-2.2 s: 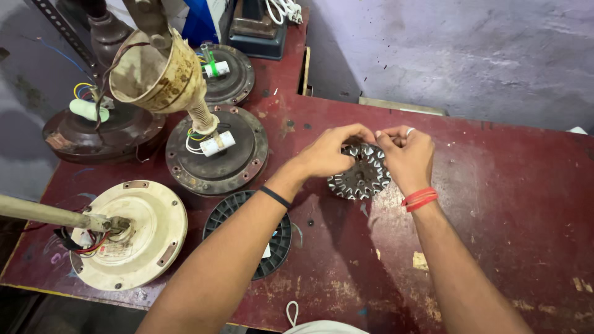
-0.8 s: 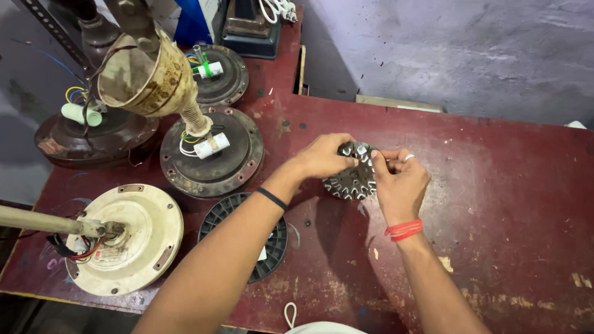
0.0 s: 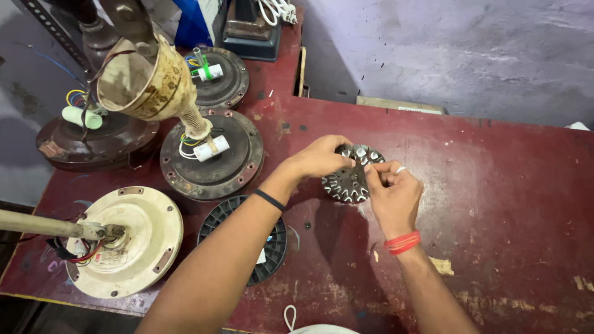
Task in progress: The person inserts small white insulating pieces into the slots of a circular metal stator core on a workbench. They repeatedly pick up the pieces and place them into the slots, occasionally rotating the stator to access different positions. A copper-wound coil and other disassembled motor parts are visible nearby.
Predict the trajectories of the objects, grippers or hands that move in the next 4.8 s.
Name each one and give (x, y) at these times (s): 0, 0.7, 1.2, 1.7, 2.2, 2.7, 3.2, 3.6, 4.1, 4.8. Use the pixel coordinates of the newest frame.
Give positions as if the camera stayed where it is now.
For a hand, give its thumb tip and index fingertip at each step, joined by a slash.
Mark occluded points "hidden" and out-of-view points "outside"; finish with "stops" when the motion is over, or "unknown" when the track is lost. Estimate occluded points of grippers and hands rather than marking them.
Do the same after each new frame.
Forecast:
left hand: (352, 164)/(352, 152) (351, 166)/(354, 150) (356, 163)/(356, 146) (353, 165)/(356, 141) (353, 166)/(354, 143) (356, 166)/(357, 143) (354, 164)/(359, 143) (362, 172)/(359, 144) (350, 169)/(366, 143) (345, 160)/(366, 143)
right hand: (370, 166)/(372, 170) (364, 201)/(366, 206) (340, 248)/(341, 249) (358, 168)/(373, 138) (359, 168)/(368, 142) (357, 179)/(370, 176) (353, 175)/(364, 178) (357, 189)/(356, 191) (387, 174)/(381, 173) (378, 142)/(376, 142)

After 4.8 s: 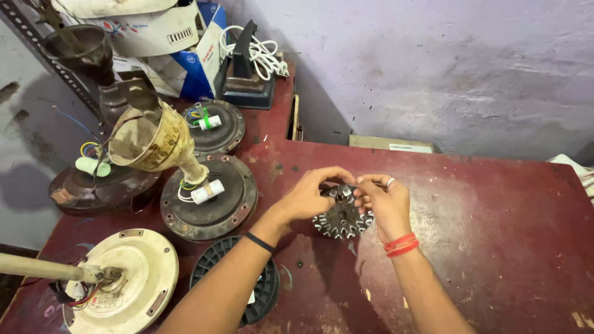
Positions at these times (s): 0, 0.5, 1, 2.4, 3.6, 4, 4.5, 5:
left hand: (331, 199)/(351, 182) (329, 202)/(350, 178) (340, 199)/(349, 179) (330, 191)/(346, 187) (335, 198)/(351, 182) (337, 203)/(356, 173) (344, 198)/(344, 183) (338, 205)/(349, 180)
right hand: (362, 181)/(360, 180) (364, 193)/(361, 190) (361, 207)/(358, 203) (339, 205)/(342, 197) (348, 204)/(351, 203) (356, 205)/(361, 204) (349, 208)/(356, 205) (350, 205)/(355, 202)

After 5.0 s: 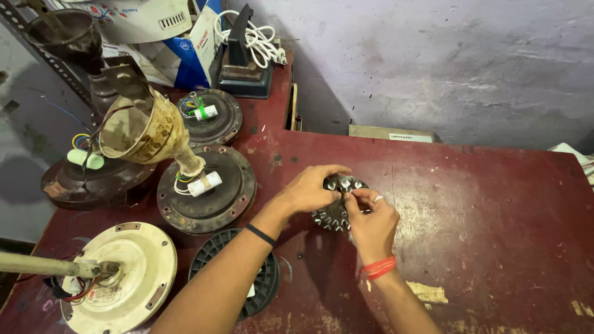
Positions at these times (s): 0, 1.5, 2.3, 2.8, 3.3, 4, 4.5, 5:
black spool of copper wire: (233, 275) (233, 275) (233, 275) (232, 271) (266, 270) (215, 208) (262, 216) (178, 235)
left hand: (337, 196)/(348, 170) (340, 193)/(340, 179) (289, 254)/(279, 193) (253, 316)/(255, 247) (233, 261)/(239, 213) (195, 219)/(164, 172) (246, 226)/(207, 181) (142, 244)/(138, 206)
right hand: (349, 196)/(354, 193) (351, 276)/(354, 270) (287, 275)/(284, 238) (286, 267)/(289, 258) (312, 240)/(301, 246) (343, 283)/(354, 282) (261, 297)/(269, 261) (342, 259)/(336, 260)

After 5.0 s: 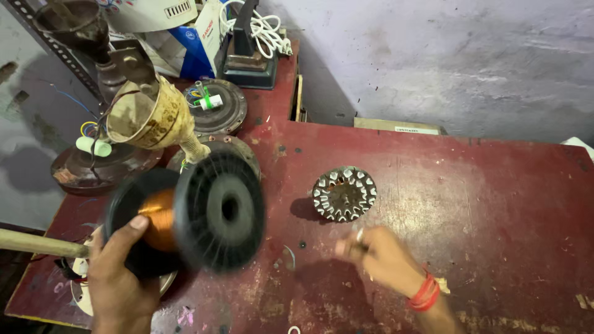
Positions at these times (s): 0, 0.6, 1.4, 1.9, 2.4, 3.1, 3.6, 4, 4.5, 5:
black spool of copper wire: (186, 218) (217, 266) (227, 268) stops
left hand: (151, 223)/(147, 189) (231, 294)/(234, 234) (334, 191)/(348, 152) (344, 187)/(345, 170) (342, 189)/(344, 167) (350, 188)/(347, 167) (334, 176)/(350, 160) (331, 172)/(351, 162) (333, 175)/(351, 158) (326, 167)/(341, 158)
right hand: (345, 246)/(339, 247) (387, 259)/(379, 234) (354, 184)/(357, 188) (361, 207)/(360, 207) (357, 197)/(359, 198) (354, 239)/(352, 238) (359, 159)/(359, 162) (358, 157)/(359, 160) (363, 175)/(365, 174) (358, 164)/(361, 165)

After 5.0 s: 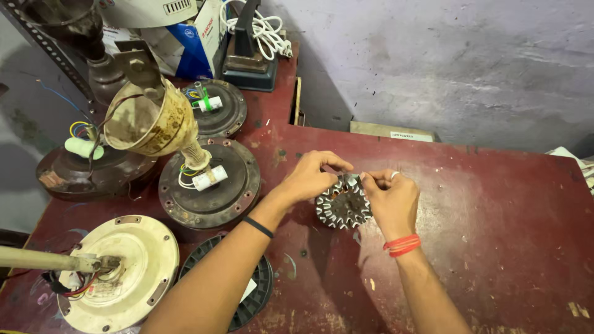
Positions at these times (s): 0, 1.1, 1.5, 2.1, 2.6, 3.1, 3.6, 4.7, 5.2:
left hand: (331, 177)/(346, 168) (343, 190)/(356, 179) (338, 177)/(349, 175) (340, 176)/(343, 184) (339, 179)/(345, 176) (341, 180)/(347, 182) (348, 190)/(344, 180) stops
right hand: (365, 175)/(366, 176) (365, 194)/(367, 193) (365, 201)/(366, 200) (364, 194)/(365, 191) (366, 187)/(368, 188) (364, 192)/(366, 193) (360, 194)/(361, 195) (364, 224)/(362, 225) (359, 224)/(359, 227)

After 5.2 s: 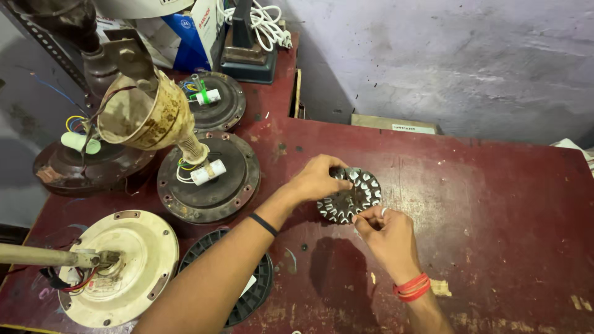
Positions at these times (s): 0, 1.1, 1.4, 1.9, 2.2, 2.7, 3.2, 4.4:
left hand: (348, 186)/(346, 172) (346, 188)/(350, 172) (344, 192)/(348, 178) (350, 186)/(344, 171) (352, 193)/(343, 173) (339, 177)/(350, 166) (334, 174)/(349, 164) (341, 164)/(333, 177)
right hand: (358, 218)/(358, 221) (354, 191)/(358, 185) (356, 195)/(355, 181) (359, 216)/(355, 212) (359, 235)/(351, 232) (361, 163)/(360, 167) (367, 177)/(366, 175) (349, 186)/(355, 177)

